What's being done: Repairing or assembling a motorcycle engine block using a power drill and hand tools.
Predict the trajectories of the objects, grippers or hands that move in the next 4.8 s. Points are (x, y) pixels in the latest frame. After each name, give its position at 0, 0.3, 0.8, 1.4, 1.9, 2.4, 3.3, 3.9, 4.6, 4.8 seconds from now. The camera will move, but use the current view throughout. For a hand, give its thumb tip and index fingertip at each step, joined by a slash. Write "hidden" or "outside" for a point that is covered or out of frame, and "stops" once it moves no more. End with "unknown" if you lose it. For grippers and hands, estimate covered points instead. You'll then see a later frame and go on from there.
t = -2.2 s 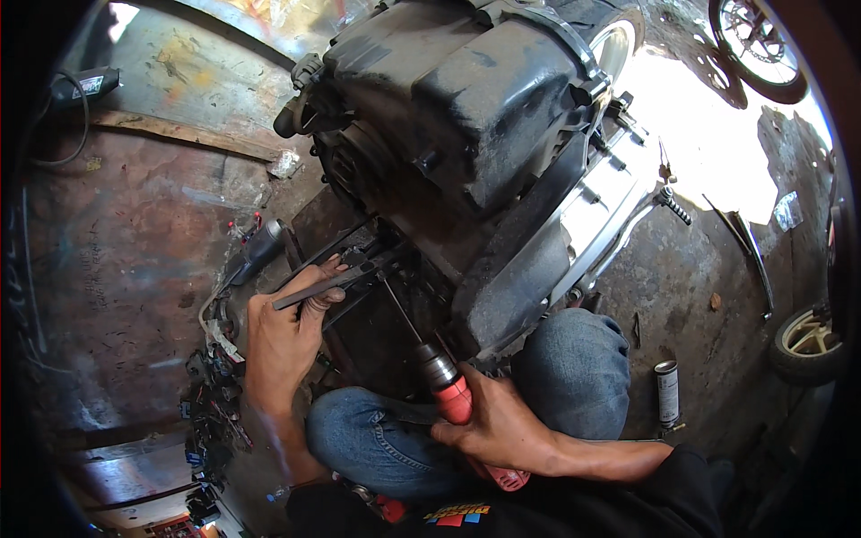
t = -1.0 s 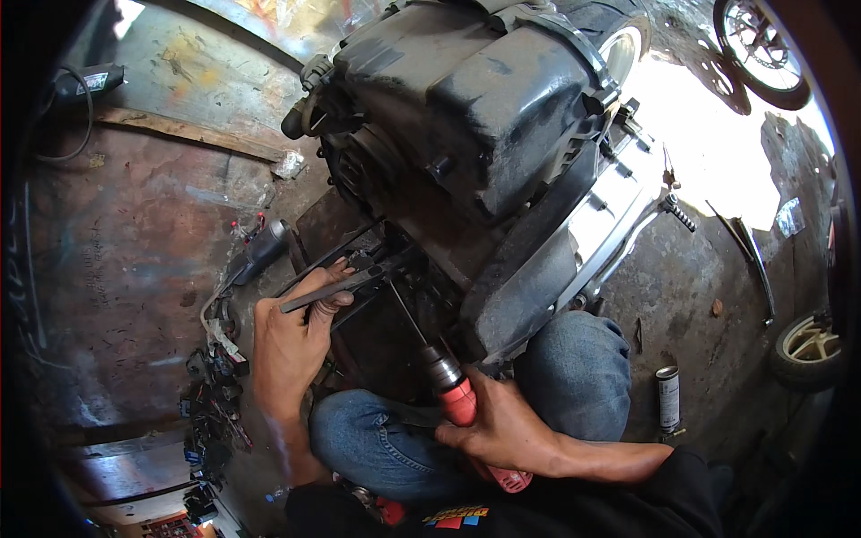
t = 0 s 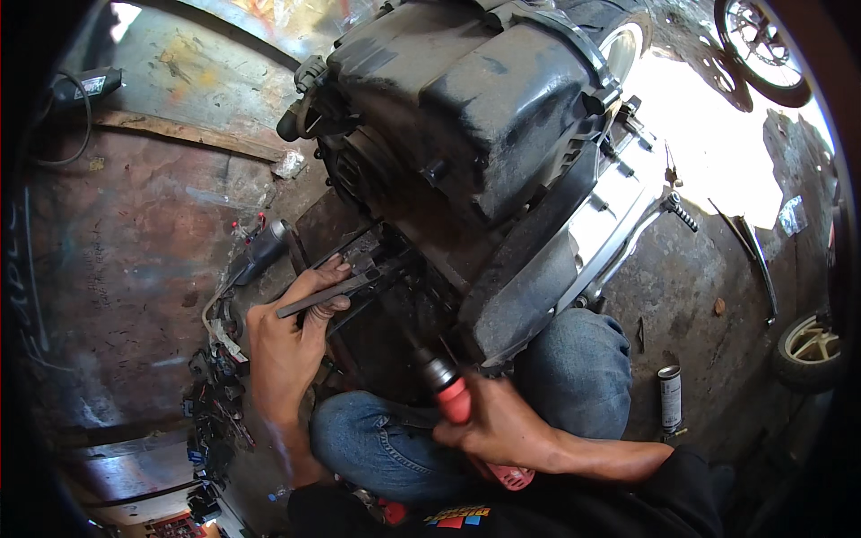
red cordless drill with long bit: (455, 399) (458, 436) (502, 430) (485, 448) (504, 449) (521, 443) (507, 428) (510, 423) (523, 420) (528, 419)
long flat dark chain guide: (335, 291) (366, 316) (366, 316) (366, 316) (366, 316) (366, 316) (354, 315) (390, 314) (410, 294) (421, 286)
left hand: (348, 293)/(339, 270) (276, 337)/(279, 310) (373, 402)/(360, 408) (480, 452)/(487, 408) (498, 435)/(508, 392) (366, 386)/(353, 351) (360, 325)/(339, 284) (374, 318)/(360, 277) (389, 313)/(366, 278) (396, 317)/(373, 279)
right hand: (441, 434)/(446, 390) (450, 468)/(457, 429) (492, 461)/(501, 417) (480, 475)/(484, 435) (493, 476)/(486, 429) (492, 435)/(488, 439) (480, 452)/(484, 447) (493, 451)/(489, 443) (511, 444)/(505, 433) (514, 441)/(510, 429)

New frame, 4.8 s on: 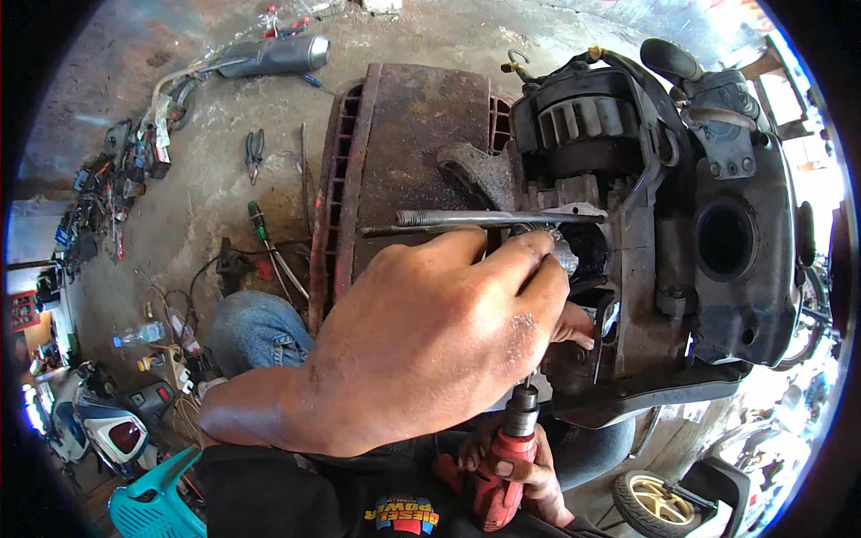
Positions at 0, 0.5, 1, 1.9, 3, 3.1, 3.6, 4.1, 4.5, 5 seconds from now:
red cordless drill with long bit: (511, 455) (500, 457) (495, 448) (458, 450) (450, 444) (453, 443) (445, 441) (446, 441) (457, 443) (458, 445)
long flat dark chain guide: (599, 339) (597, 339) (519, 310) (354, 281) (373, 257) (372, 255) (372, 249) stops
left hand: (525, 334)/(537, 274) (519, 332)/(538, 275) (481, 298)/(513, 263) (398, 239)/(387, 201) (394, 226)/(381, 188) (392, 224)/(375, 189) (396, 220)/(365, 184) (398, 226)/(369, 183) (387, 232)/(378, 187) (385, 225)/(371, 189)
right hand: (495, 472)/(481, 452) (479, 473)/(469, 456) (470, 463)/(465, 450) (442, 479)/(428, 458) (446, 482)/(430, 463) (448, 480)/(429, 456) (435, 477)/(424, 452) (437, 481)/(424, 456) (452, 483)/(435, 461) (455, 484)/(435, 467)

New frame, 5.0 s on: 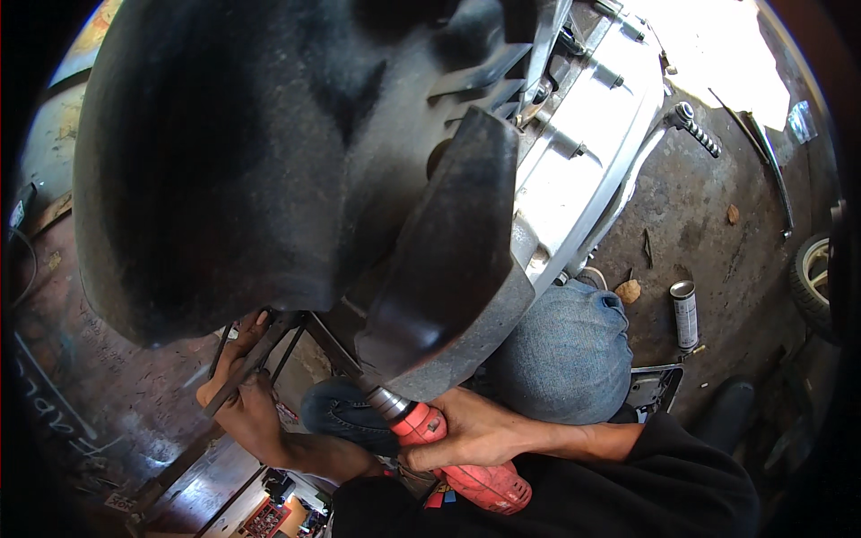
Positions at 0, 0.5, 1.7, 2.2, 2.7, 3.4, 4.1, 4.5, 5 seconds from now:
red cordless drill with long bit: (422, 425) (422, 425) (418, 429) (417, 425) (431, 421) (531, 448) (513, 422) (482, 426) (447, 399)
long flat dark chain guide: (249, 364) (248, 363) (243, 362) (243, 359) (267, 337) (300, 360) (312, 380) (285, 369) (269, 328)
left hand: (243, 353)/(245, 331) (245, 354)/(243, 328) (232, 349)/(241, 338) (234, 349)/(239, 333) (251, 343)/(251, 322) (302, 351)/(278, 314) (321, 382)/(285, 332) (283, 364)/(268, 332) (252, 341)/(251, 312)
right hand: (409, 464)/(416, 449) (408, 464)/(418, 450) (406, 463)/(395, 434) (405, 460)/(396, 430) (417, 457)/(435, 437) (518, 489)/(518, 427) (497, 456)/(502, 417) (462, 458)/(462, 418) (430, 440)/(429, 389)

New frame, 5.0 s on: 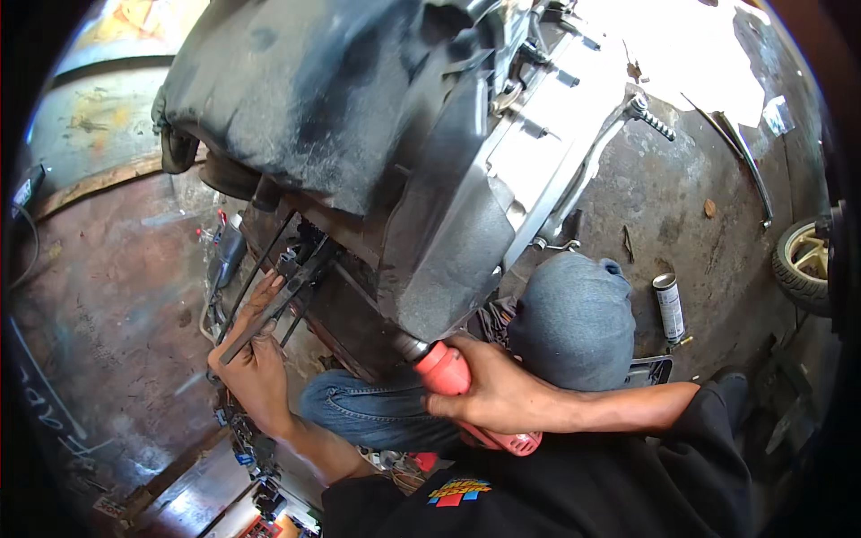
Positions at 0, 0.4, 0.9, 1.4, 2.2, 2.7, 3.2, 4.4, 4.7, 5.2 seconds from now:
red cordless drill with long bit: (444, 371) (443, 372) (451, 369) (436, 382) (426, 384) (423, 386) (423, 381) (422, 382) (425, 379) (423, 374)
long flat dark chain guide: (276, 305) (273, 313) (295, 309) (273, 322) (257, 326) (252, 331) (254, 325) (246, 326) (250, 320) (263, 318)
left hand: (259, 316)/(260, 291) (263, 321)/(263, 298) (274, 327)/(280, 293) (259, 313)/(264, 302) (252, 318)/(253, 306) (240, 317)/(243, 304) (247, 324)/(251, 305) (238, 317)/(247, 310) (240, 314)/(242, 300) (252, 312)/(250, 294)
right hand: (429, 410)/(427, 365) (428, 411)/(426, 365) (437, 410)/(436, 378) (426, 415)/(432, 391) (410, 412)/(410, 383) (417, 413)/(405, 377) (415, 413)/(407, 379) (411, 412)/(398, 359) (415, 409)/(404, 359) (413, 404)/(409, 366)

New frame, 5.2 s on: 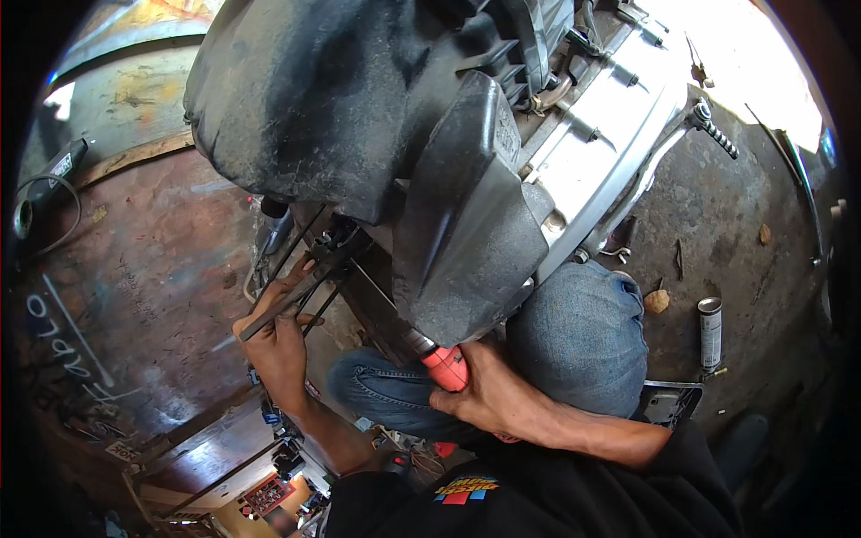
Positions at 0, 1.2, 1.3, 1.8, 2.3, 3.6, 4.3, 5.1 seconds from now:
long flat dark chain guide: (296, 295) (277, 297) (277, 297) (283, 293) (284, 296) (313, 285) stops
left hand: (286, 288)/(287, 270) (272, 288)/(279, 275) (271, 288)/(278, 274) (276, 289)/(280, 281) (277, 290)/(284, 279) (299, 288)/(304, 278) (300, 284)/(301, 266) (299, 282)/(299, 270)
right hand: (432, 397)/(435, 358) (432, 400)/(433, 349) (432, 399)/(435, 349) (427, 395)/(430, 345) (431, 396)/(429, 343) (440, 398)/(439, 339) (437, 405)/(435, 337) (433, 405)/(440, 345)

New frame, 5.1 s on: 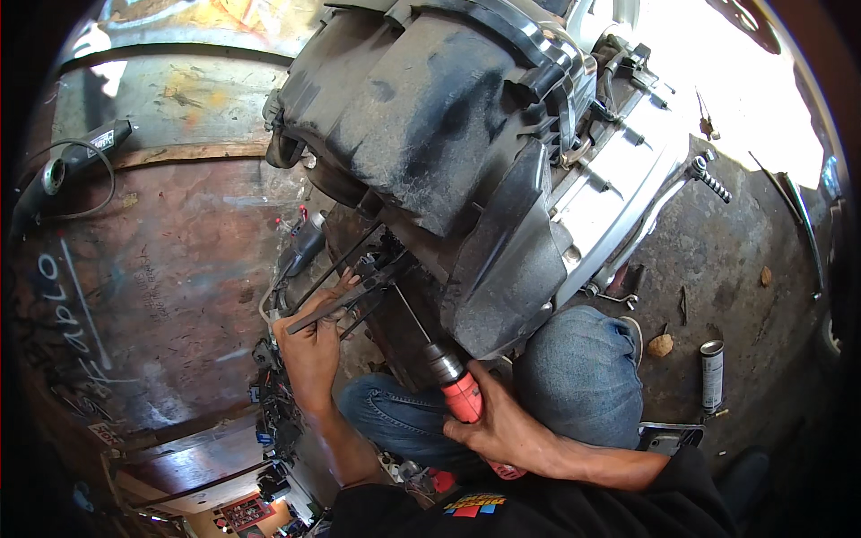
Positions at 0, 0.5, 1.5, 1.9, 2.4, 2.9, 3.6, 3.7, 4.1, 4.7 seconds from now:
left hand: (332, 298)/(332, 288) (332, 298)/(337, 288) (343, 294)/(346, 279) stops
right hand: (444, 427)/(455, 372) (444, 428)/(452, 372) (451, 422)/(456, 379) (454, 418)/(456, 381) (455, 420)/(459, 381) (459, 417)/(464, 373) (452, 420)/(457, 377) stops

